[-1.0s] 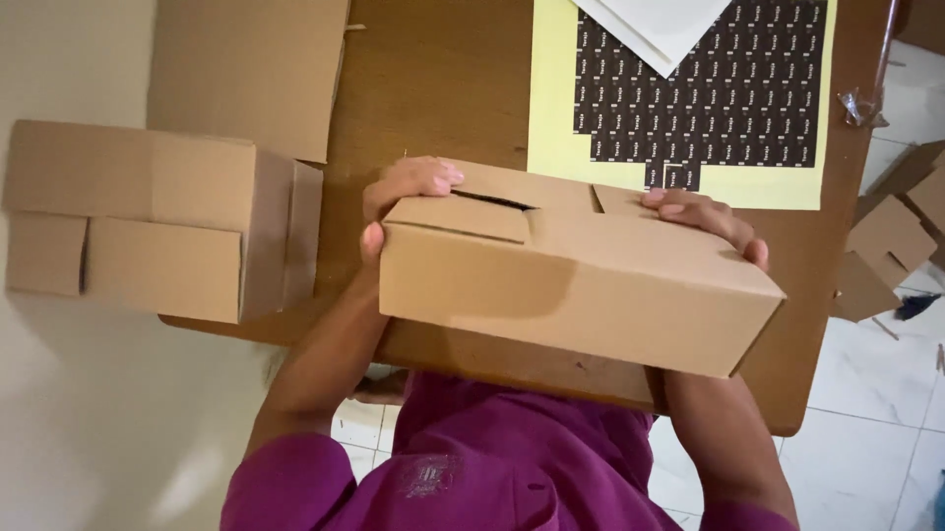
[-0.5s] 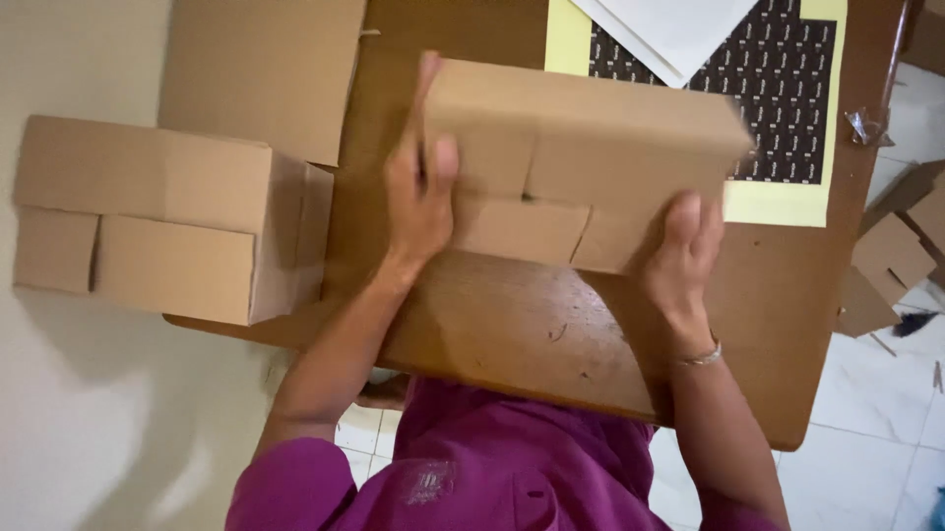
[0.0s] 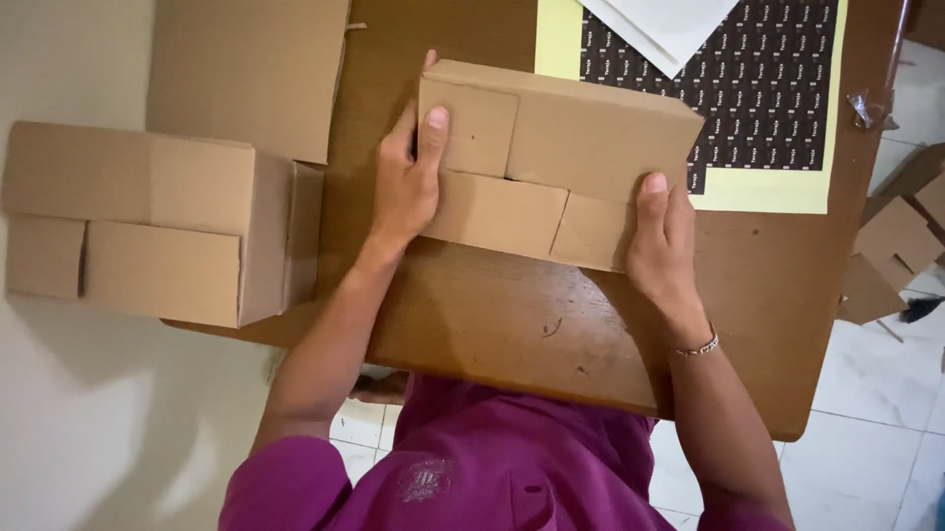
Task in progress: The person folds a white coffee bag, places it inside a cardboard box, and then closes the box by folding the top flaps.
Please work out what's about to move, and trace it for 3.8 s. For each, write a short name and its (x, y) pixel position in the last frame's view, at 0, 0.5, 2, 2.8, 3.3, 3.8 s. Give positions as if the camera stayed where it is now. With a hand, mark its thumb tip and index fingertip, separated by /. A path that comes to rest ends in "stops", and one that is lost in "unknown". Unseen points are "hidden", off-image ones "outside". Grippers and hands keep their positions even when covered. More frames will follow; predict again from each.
closed brown cardboard box: (549, 165) (545, 161) (60, 252) (54, 246) stops
left hand: (437, 112)/(432, 58) (423, 110)/(421, 58) (223, 237)/(187, 158) (447, 111)/(437, 73) (456, 112)/(450, 68) (461, 116)/(459, 76)
right hand: (658, 175)/(650, 223) (646, 186)/(669, 140) (164, 247)/(180, 150) (252, 320)/(245, 184) (267, 340)/(263, 201) (457, 309)/(451, 264)

